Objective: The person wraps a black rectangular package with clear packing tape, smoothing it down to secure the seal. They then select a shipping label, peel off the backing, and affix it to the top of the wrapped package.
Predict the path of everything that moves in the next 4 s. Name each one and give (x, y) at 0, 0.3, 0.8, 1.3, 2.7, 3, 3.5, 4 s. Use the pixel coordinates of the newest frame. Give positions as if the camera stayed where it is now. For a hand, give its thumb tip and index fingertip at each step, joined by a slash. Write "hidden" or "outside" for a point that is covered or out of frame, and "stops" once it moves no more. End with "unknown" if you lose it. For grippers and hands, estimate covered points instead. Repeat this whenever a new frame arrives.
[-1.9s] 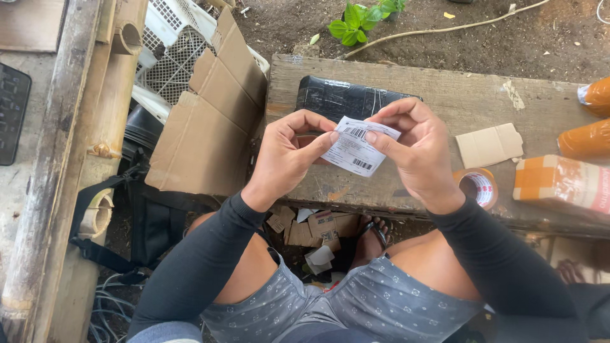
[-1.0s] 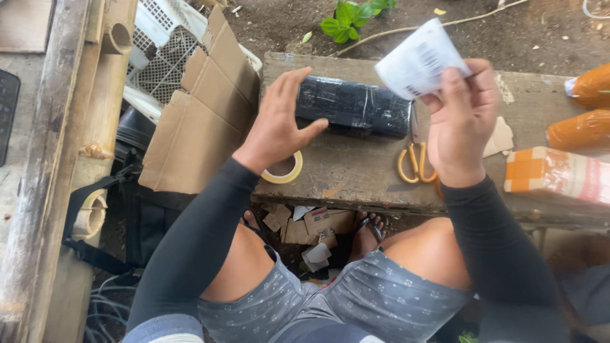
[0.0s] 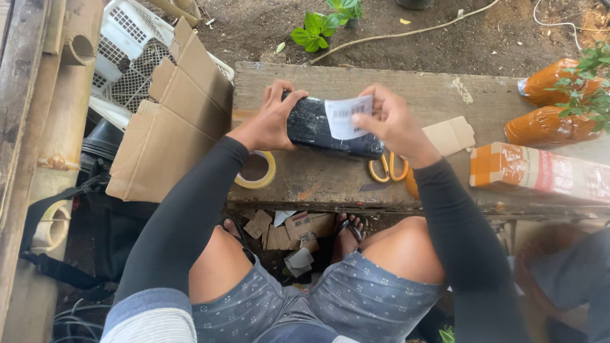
white shipping label: (349, 117) (335, 136) (330, 117) (331, 102) (344, 95) (323, 118) (319, 126) (321, 126)
black wrapped rectangular package: (329, 128) (314, 124) (321, 135) (321, 135) (321, 135) (311, 132) (314, 129) (317, 130)
left hand: (293, 148)/(306, 95) (304, 140)/(311, 97) (318, 114)/(316, 109) (312, 99)/(307, 95) (300, 104)/(296, 90) (296, 138)/(298, 108) (310, 165)/(296, 97) (313, 165)/(296, 97)
right hand: (357, 118)/(360, 106) (339, 140)/(336, 124) (334, 126)/(339, 85) (341, 100)/(340, 100) (358, 94)/(357, 98) (338, 119)/(338, 118) (332, 127)/(333, 126) (334, 128)/(336, 125)

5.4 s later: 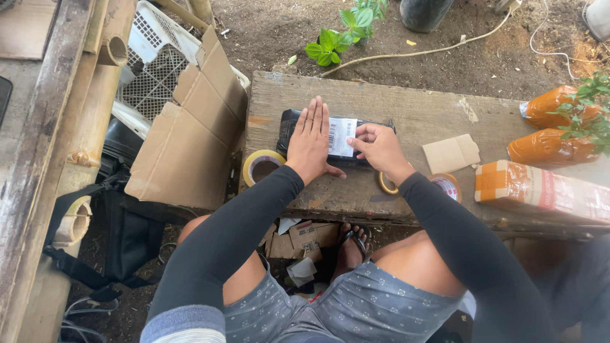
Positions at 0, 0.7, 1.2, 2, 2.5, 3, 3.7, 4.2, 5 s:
white shipping label: (340, 136) (340, 137) (341, 137) (341, 136) (338, 135) (340, 136) (343, 138) (332, 133) (357, 88)
black wrapped rectangular package: (336, 139) (338, 141) (338, 141) (336, 139) (333, 138) (332, 138) (337, 140) (330, 139) (345, 96)
left hand: (343, 181)/(322, 103) (344, 176)/(320, 108) (342, 175)/(323, 108) (340, 175)/(324, 107) (335, 172)/(322, 105) (357, 159)/(328, 96) (362, 163)/(335, 108) (384, 174)/(368, 116) (319, 92)/(283, 71)
right hand: (348, 140)/(350, 137) (347, 139)/(349, 137) (345, 139)/(348, 137) (351, 136)/(350, 136) (363, 167)/(369, 105) (357, 169)/(361, 106) (357, 174)/(364, 107) (357, 170)/(364, 109) (347, 140)/(397, 80)

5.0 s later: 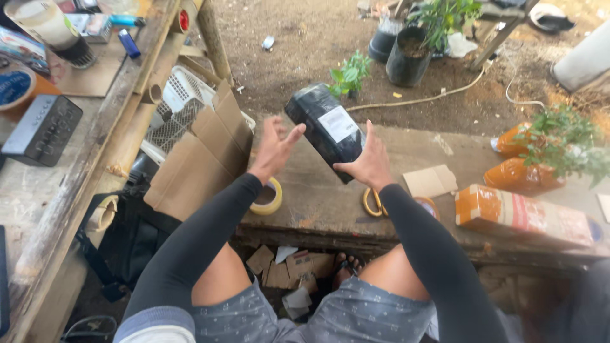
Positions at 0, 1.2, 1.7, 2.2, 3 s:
white shipping label: (337, 124) (320, 117) (292, 123) (292, 115) (294, 126)
black wrapped rectangular package: (328, 130) (320, 122) (308, 126) (314, 116) (311, 122)
left hand: (304, 124)/(279, 111) (277, 114)/(283, 115) (273, 124)/(296, 130) (295, 136)/(270, 83) (243, 95)/(233, 77)
right hand: (332, 165)/(369, 117) (323, 132)/(323, 131) (334, 124)/(312, 133) (332, 125)/(307, 130) (335, 129)/(314, 130)

